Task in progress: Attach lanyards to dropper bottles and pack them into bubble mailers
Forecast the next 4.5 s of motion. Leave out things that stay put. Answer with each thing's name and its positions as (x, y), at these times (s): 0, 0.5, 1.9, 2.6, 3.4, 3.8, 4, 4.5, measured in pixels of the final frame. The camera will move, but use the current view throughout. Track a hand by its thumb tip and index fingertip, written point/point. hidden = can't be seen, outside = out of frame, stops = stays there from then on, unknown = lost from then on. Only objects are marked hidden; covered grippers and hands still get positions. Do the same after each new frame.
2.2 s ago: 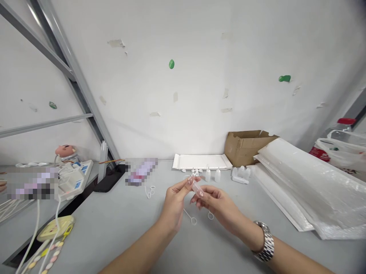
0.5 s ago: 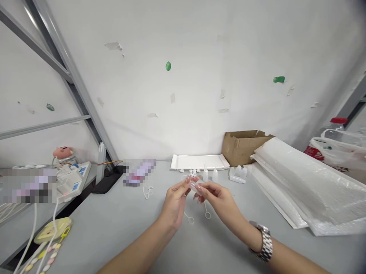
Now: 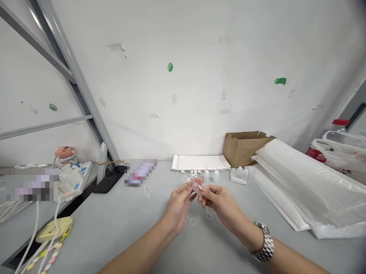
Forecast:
translucent dropper bottle: (197, 189) (198, 190) (199, 189) (198, 189) (207, 176) (207, 177) (203, 182) (195, 186)
thin white lanyard: (192, 187) (189, 194) (194, 180) (196, 178) (211, 164) (210, 164) (205, 168) (190, 198)
small white bottle cap: hidden hidden hidden hidden hidden hidden (175, 177) (186, 181)
left hand: (192, 180)/(201, 184) (192, 179)/(202, 183) (193, 178)/(202, 181) (192, 177)/(201, 180) (183, 173)/(185, 172) (180, 174)/(180, 174) (177, 176)/(176, 177) (182, 178)/(184, 177)
right hand: (199, 187)/(200, 198) (201, 189)/(201, 201) (203, 188)/(201, 197) (202, 189)/(200, 198) (212, 177)/(206, 180) (212, 178)/(204, 183) (209, 181)/(202, 188) (201, 189)/(197, 190)

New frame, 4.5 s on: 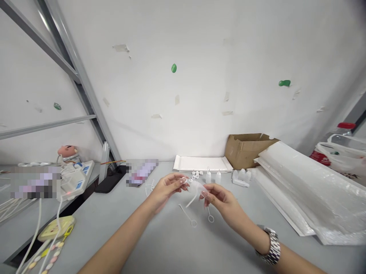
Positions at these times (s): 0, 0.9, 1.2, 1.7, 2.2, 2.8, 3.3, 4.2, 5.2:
translucent dropper bottle: (198, 188) (198, 193) (198, 193) (198, 195) (199, 197) (198, 197) (197, 191) (192, 202) (195, 198)
thin white lanyard: (192, 199) (187, 195) (186, 193) (198, 182) (194, 188) (189, 191) (190, 185) (181, 186) (187, 184)
small white bottle cap: (188, 182) (190, 186) (190, 185) (189, 186) (191, 188) (190, 187) (192, 184) (186, 196) (189, 192)
left hand: (184, 179)/(186, 178) (191, 186)/(191, 183) (191, 185)/(191, 182) (191, 186)/(191, 182) (192, 188)/(193, 185) (190, 187)/(190, 184) (188, 182)/(188, 177) (179, 178)/(182, 176) (182, 183)/(184, 182)
right hand: (203, 191)/(199, 192) (203, 200)/(198, 194) (203, 200)/(197, 193) (201, 190)/(196, 203) (200, 188)/(195, 205) (196, 198)/(198, 201) (199, 194)/(195, 201) (194, 202)/(192, 214) (195, 198)/(199, 210)

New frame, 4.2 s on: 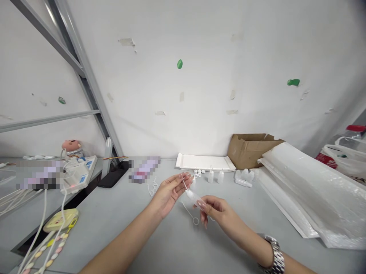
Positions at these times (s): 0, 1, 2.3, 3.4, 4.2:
translucent dropper bottle: (195, 199) (198, 196) (200, 193) hidden (178, 181)
small white bottle cap: (189, 193) (192, 190) (194, 187) hidden (178, 176)
translucent dropper bottle: (244, 183) (244, 183) (244, 183) (232, 176) (208, 193)
left hand: (183, 176)/(185, 174) (186, 181)/(187, 179) (193, 184)/(197, 184) (190, 197)/(190, 188) (196, 205)/(195, 203)
right hand: (198, 200)/(195, 212) (199, 196)/(202, 208) (202, 193)/(197, 205) (230, 179)/(232, 179) (210, 187)/(211, 191)

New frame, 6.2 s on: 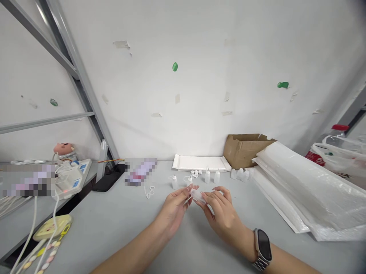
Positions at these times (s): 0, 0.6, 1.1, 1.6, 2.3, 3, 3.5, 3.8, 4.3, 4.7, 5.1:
translucent dropper bottle: (197, 195) (198, 192) (200, 193) (200, 191) (202, 196) (209, 185) (226, 169) (231, 169) (226, 174) (209, 184) (207, 188)
thin white lanyard: (189, 201) (193, 187) (190, 206) (195, 181) (195, 185) (220, 172) (237, 163) (241, 162) (230, 169) (206, 193) (193, 201)
small white bottle cap: hidden hidden hidden hidden hidden hidden hidden hidden hidden (195, 177) (196, 184)
left hand: (191, 187)/(196, 188) (191, 182)/(196, 179) (192, 183)/(199, 182) (191, 182)/(198, 181) (196, 184)/(203, 193) (178, 170)/(183, 164) (196, 164)/(193, 163) (197, 166)/(195, 163) (195, 163)/(193, 162) (195, 173)/(191, 176) (196, 180)/(194, 178)
right hand: (203, 201)/(200, 199) (198, 191)/(199, 198) (197, 196)/(198, 200) (198, 191)/(196, 196) (203, 193)/(208, 207) (211, 185)/(205, 194) (226, 169)/(218, 175) (228, 168)/(221, 175) (222, 173)/(220, 184) (207, 186)/(206, 194) (204, 194)/(205, 197)

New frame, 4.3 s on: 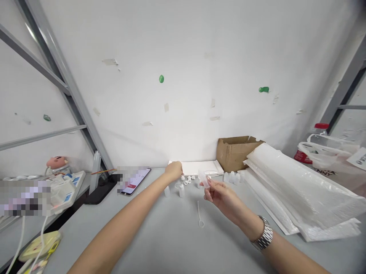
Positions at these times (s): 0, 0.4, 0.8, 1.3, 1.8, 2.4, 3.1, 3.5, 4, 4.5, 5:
translucent dropper bottle: (204, 180) (190, 191) (191, 195) (193, 196) (193, 197) (190, 196) (184, 196) (186, 200) (188, 197) (189, 201) (198, 192)
thin white lanyard: (213, 174) (191, 200) (180, 209) (183, 213) (182, 208) (189, 190) (169, 207) (166, 213) (185, 177) (188, 187) (190, 196)
small white bottle cap: hidden (183, 184) (184, 191) (183, 191) (183, 190) (181, 191) (176, 190) (178, 193) (178, 191) (182, 193) (192, 185)
left hand: (187, 169)/(185, 168) (182, 180)/(180, 183) (183, 187)/(182, 185) (184, 191)/(183, 186) (184, 191)/(183, 184) (182, 191)/(180, 184) (176, 185)/(176, 186) (177, 187)/(179, 190) (178, 190)/(176, 186) (182, 191)/(183, 189) (172, 180)/(184, 190)
right hand: (208, 178)/(206, 190) (193, 192)/(194, 200) (191, 201)/(193, 204) (191, 200)/(191, 206) (194, 203)/(191, 200) (190, 197)/(192, 202) (190, 207)/(186, 189) (194, 210)/(188, 197) (192, 197)/(190, 211) (190, 205)/(188, 200) (200, 189)/(195, 195)

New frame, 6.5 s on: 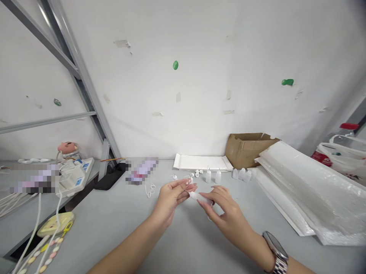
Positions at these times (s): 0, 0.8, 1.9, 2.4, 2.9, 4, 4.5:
translucent dropper bottle: (201, 199) (199, 202) (201, 194) (200, 192) (164, 172) (167, 176) (167, 176)
thin white lanyard: (188, 183) (188, 182) (189, 188) (185, 184) hidden (162, 173) (162, 173)
small white bottle cap: (192, 195) (191, 195) (195, 190) (192, 184) (164, 169) (167, 171) (167, 171)
translucent dropper bottle: hidden hidden hidden hidden (244, 174) (215, 195) (204, 200)
left hand: (189, 180)/(191, 180) (187, 181)/(189, 178) (192, 183)/(196, 184) (197, 183)/(198, 180) (168, 172)/(167, 169) (154, 184)/(149, 182) (159, 174)/(154, 176)
right hand: (204, 202)/(200, 199) (202, 207)/(198, 200) (206, 192)/(201, 198) (208, 187)/(200, 194) (248, 163)/(245, 163) (215, 185)/(218, 189) (202, 203)/(205, 205)

